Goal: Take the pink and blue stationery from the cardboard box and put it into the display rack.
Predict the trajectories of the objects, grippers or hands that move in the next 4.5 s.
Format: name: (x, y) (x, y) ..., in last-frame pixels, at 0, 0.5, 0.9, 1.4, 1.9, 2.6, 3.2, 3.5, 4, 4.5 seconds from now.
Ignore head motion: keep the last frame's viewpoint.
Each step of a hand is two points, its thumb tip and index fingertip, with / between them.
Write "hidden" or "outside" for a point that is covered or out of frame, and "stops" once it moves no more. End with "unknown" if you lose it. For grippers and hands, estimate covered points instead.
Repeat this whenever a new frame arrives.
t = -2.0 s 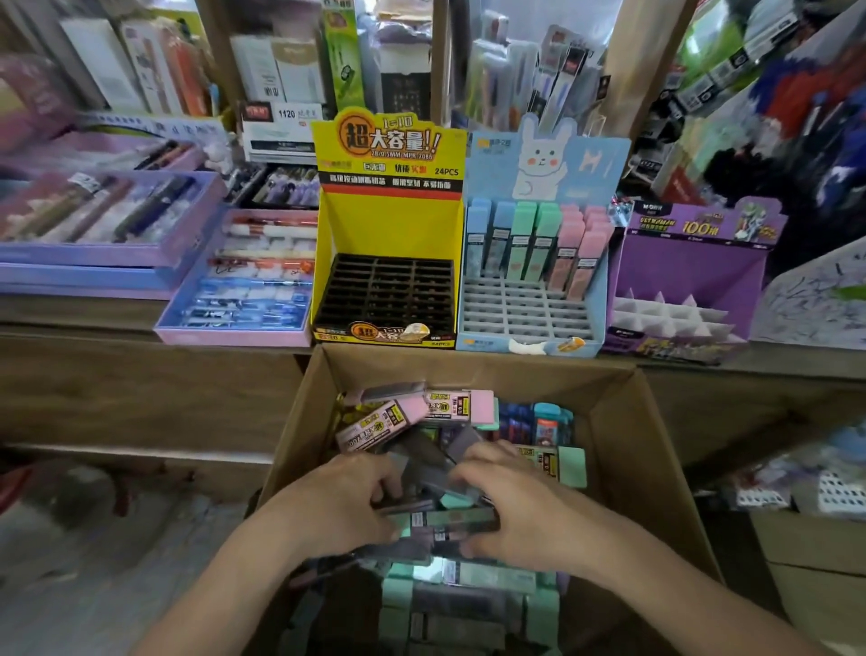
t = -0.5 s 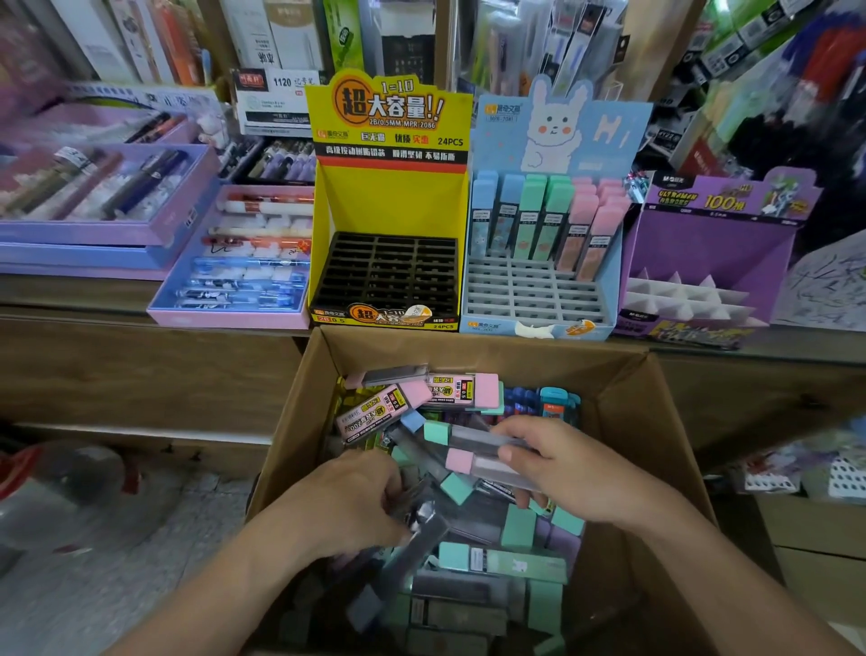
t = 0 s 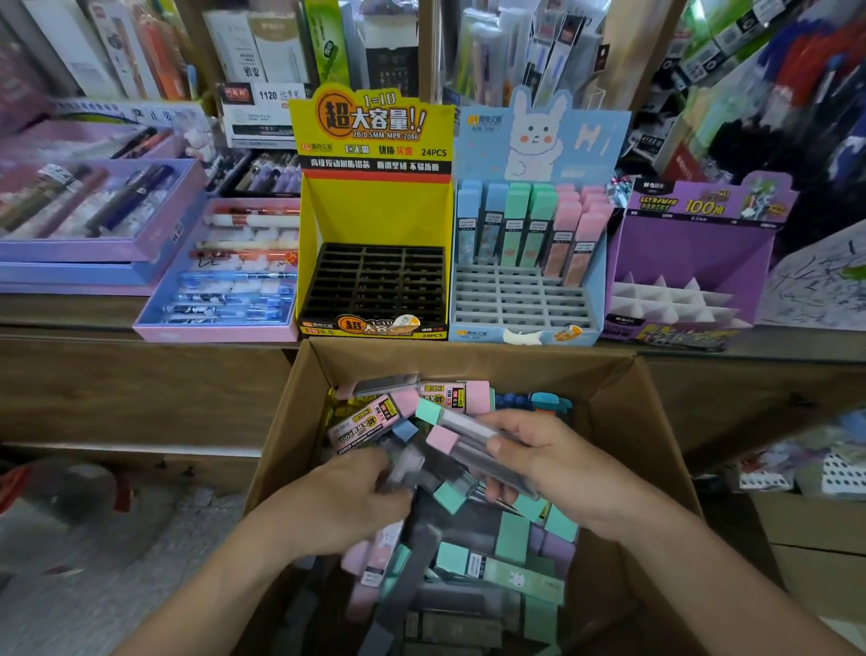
green-capped slim lead case: (460, 423) (446, 392) (461, 427) (451, 405) (491, 364) (521, 366) (542, 270) (529, 232) (521, 240) (514, 239)
pink-capped slim lead case: (478, 460) (468, 448) (453, 464) (442, 450) (393, 419) (373, 422) (368, 415) stops
pink-capped slim lead case: (377, 561) (435, 487) (426, 492) (416, 488) (372, 451) hidden hidden hidden hidden hidden
pink-capped slim lead case: (375, 521) (406, 444) (413, 414) (404, 412) (371, 390) (351, 421) stops
left hand: (417, 487)/(400, 497) (434, 409)/(433, 406) (429, 406)/(446, 409) (438, 415)/(445, 409) (411, 379)/(415, 380) (395, 383)/(399, 381) (389, 375)/(396, 379) (389, 365)/(398, 374) (382, 360)/(394, 375) (369, 351)/(392, 386)
right hand: (489, 441)/(462, 425) (470, 449)/(449, 421) (456, 458)/(441, 433) (461, 437)/(447, 417) (518, 372)/(481, 360) (504, 391)/(501, 363) (556, 231)/(563, 259) (547, 210)/(545, 189) (538, 209)/(524, 202) (537, 221)/(527, 196)

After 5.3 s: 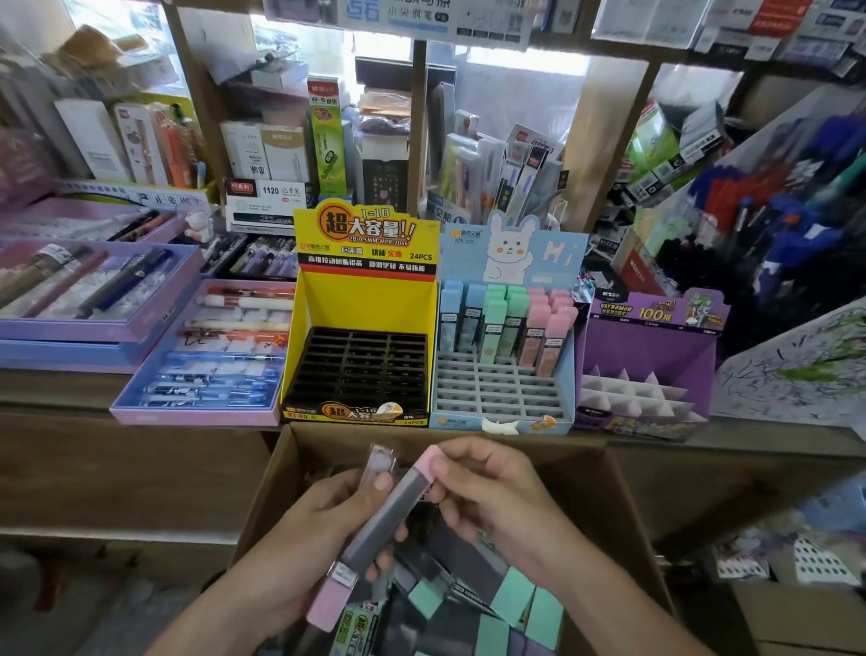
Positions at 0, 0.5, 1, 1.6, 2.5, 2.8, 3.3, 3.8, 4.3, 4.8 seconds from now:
pink-capped slim lead case: (392, 509) (418, 489) (517, 365) (523, 339) (539, 340) stops
pink-capped slim lead case: hidden (371, 508) (350, 529) (346, 528) (347, 529) (347, 529) (352, 516) (369, 529) (405, 483) (415, 531)
pink-capped slim lead case: (355, 530) (341, 522) (349, 482) (346, 480) (348, 476) (347, 476) (347, 473) (359, 490) (331, 495) (347, 497)
left hand: (393, 475)/(416, 492) (401, 488)/(393, 498) (378, 488)/(387, 476) (373, 483)/(383, 470) (375, 489)/(385, 475) (374, 488)/(386, 476) (375, 473)/(390, 464) (395, 486)/(410, 488) (381, 484)/(379, 478) (394, 486)/(380, 492)
right hand: (431, 469)/(420, 468) (455, 454)/(437, 430) (545, 339)/(541, 327) (538, 321)/(533, 311) (557, 312)/(552, 299) (558, 319)/(552, 310) (549, 324)/(547, 307) (410, 478)/(406, 450) (450, 498)/(445, 463) (418, 546)/(400, 440)

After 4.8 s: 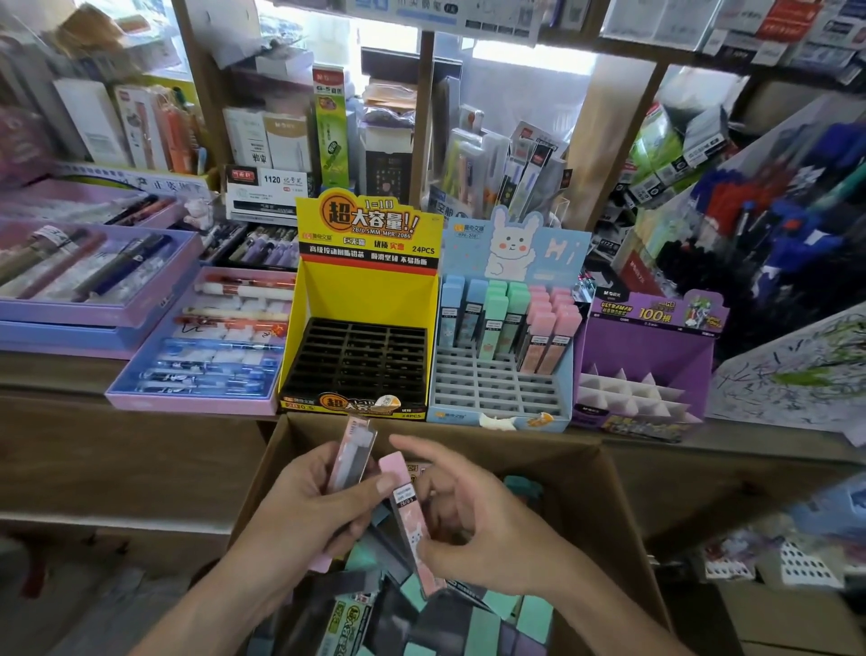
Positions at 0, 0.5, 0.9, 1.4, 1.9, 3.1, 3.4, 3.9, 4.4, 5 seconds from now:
pink-capped slim lead case: (411, 522) (479, 443) (532, 344) (521, 326) (517, 331) stops
pink-capped slim lead case: (344, 487) (336, 486) (335, 485) (333, 484) (334, 482) (406, 479) (414, 471) (404, 479) (460, 466) (578, 341)
pink-capped slim lead case: hidden hidden hidden hidden hidden (373, 474) (362, 465) (329, 453) stops
left hand: (392, 478)/(378, 483) (354, 462)/(369, 455) (356, 466)/(369, 456) (357, 468)/(368, 454) (354, 469)/(367, 457) (412, 506)/(404, 484) (399, 502)/(397, 482) (373, 471)/(369, 463) (363, 441)/(369, 450) (354, 448)/(371, 457)
right hand: (414, 538)/(399, 432) (488, 420)/(498, 386) (545, 315)/(545, 305) (530, 301)/(534, 296) (524, 312)/(529, 301) (436, 447)/(418, 447) (456, 444)/(446, 437) (432, 503)/(429, 465) (454, 465)/(454, 436) (589, 326)/(583, 317)

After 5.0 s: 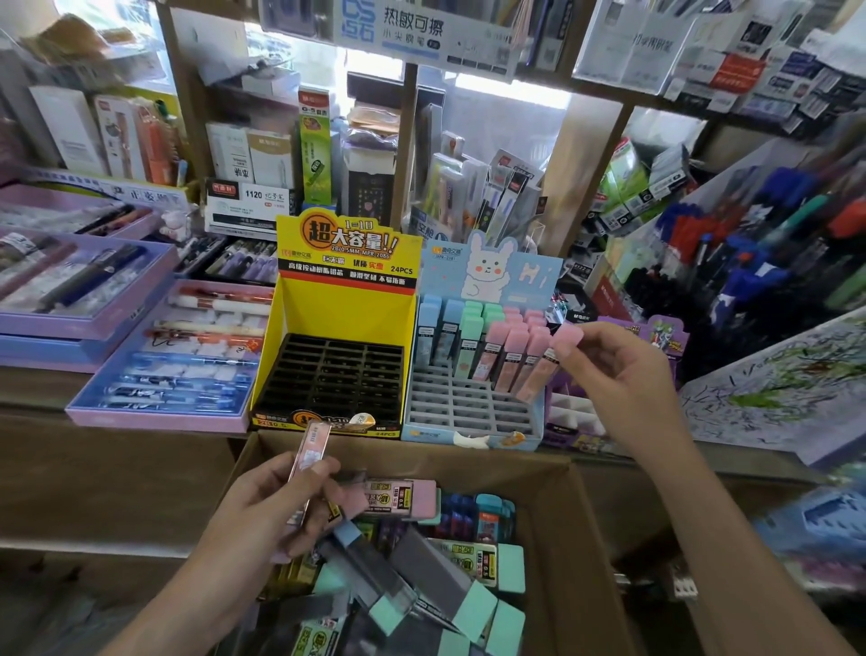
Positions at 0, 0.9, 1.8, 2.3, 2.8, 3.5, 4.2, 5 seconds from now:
pink-capped slim lead case: (548, 363) (532, 370) (523, 377) (528, 373) (537, 378) stops
pink-capped slim lead case: (306, 476) (305, 481) (334, 476) (369, 448) (440, 392) (520, 361) (524, 372) (526, 371)
left hand: (325, 468)/(342, 476) (332, 473)/(344, 473) (339, 474)/(354, 460) (354, 457)/(376, 438) (424, 392)/(421, 371) (514, 359)/(518, 350) (512, 366)/(513, 345) (499, 335)/(496, 310)
right hand: (559, 348)/(553, 339) (546, 360)/(537, 343) (506, 335)/(504, 316) (547, 357)/(545, 341) (524, 425)/(521, 413) (511, 472)/(502, 469) (510, 474)/(501, 471) (507, 478)/(498, 473)

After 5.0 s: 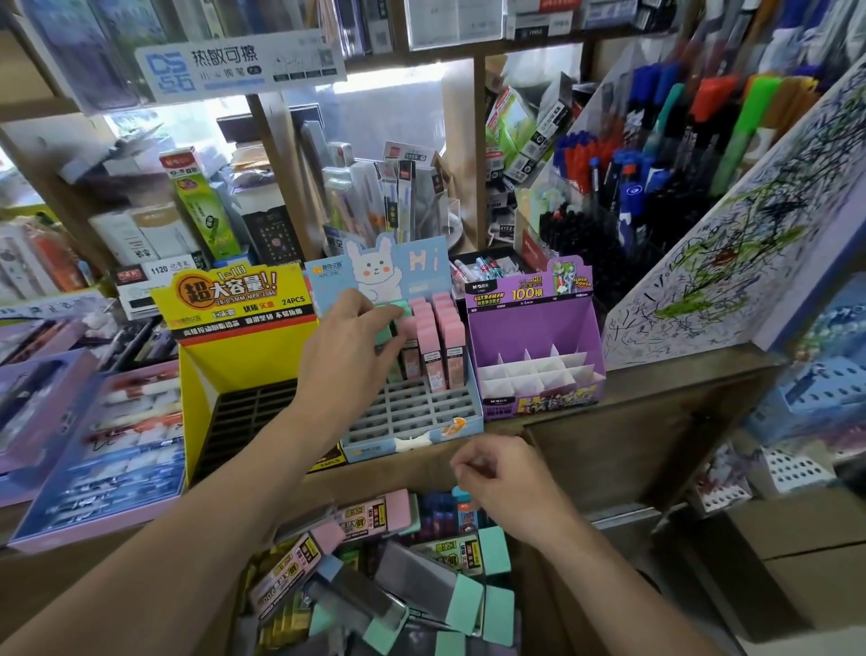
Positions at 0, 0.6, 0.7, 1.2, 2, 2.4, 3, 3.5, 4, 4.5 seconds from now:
pink-capped slim lead case: (409, 346) (399, 331) (399, 336) (433, 363) (433, 368) (430, 360) stops
blue-capped slim lead case: (360, 591) (360, 591) (360, 591) (360, 591) (360, 591) (360, 591) (360, 591) (360, 591) (360, 591) (347, 614)
bunch of pastel lead cases: hidden hidden hidden hidden hidden hidden hidden outside (314, 642) (316, 645)
left hand: (404, 331)/(395, 307) (390, 292)/(378, 296) (390, 294)/(379, 296) (443, 335)/(438, 328) (434, 356)/(420, 355) (327, 508)/(325, 504) outside outside (306, 652)/(295, 628) outside/(303, 622)
right hand: (459, 466)/(448, 464) (458, 465)/(446, 467) (457, 466)/(446, 468) (459, 468)/(447, 471) (458, 472)/(447, 474) (432, 501)/(417, 499) outside (384, 653)/outside (348, 582)/(367, 589) (334, 620)/(360, 605)

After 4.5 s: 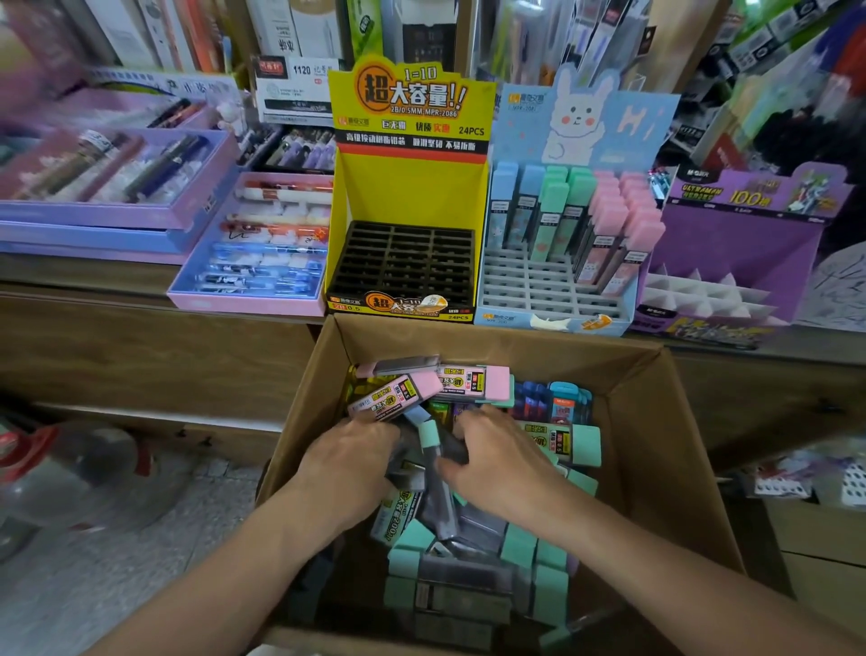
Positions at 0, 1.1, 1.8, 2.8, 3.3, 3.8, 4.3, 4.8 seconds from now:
blue-capped slim lead case: (436, 453) (450, 457) (481, 408) (506, 380) (522, 358) (538, 230) (525, 204) (529, 207)
bunch of pastel lead cases: (406, 467) (413, 488) (435, 452) (413, 440) (412, 433) (411, 425) stops
left hand: (396, 480)/(397, 445) (433, 467)/(428, 452) (465, 405)/(471, 401) (439, 395)/(447, 393) (434, 387)/(445, 385) (429, 381)/(438, 379) stops
right hand: (433, 453)/(457, 449) (432, 498)/(446, 475) (455, 438)/(451, 411) (518, 373)/(488, 363) (520, 352)/(519, 344) (553, 200)/(547, 199) (539, 176)/(536, 160) (545, 176)/(536, 162)

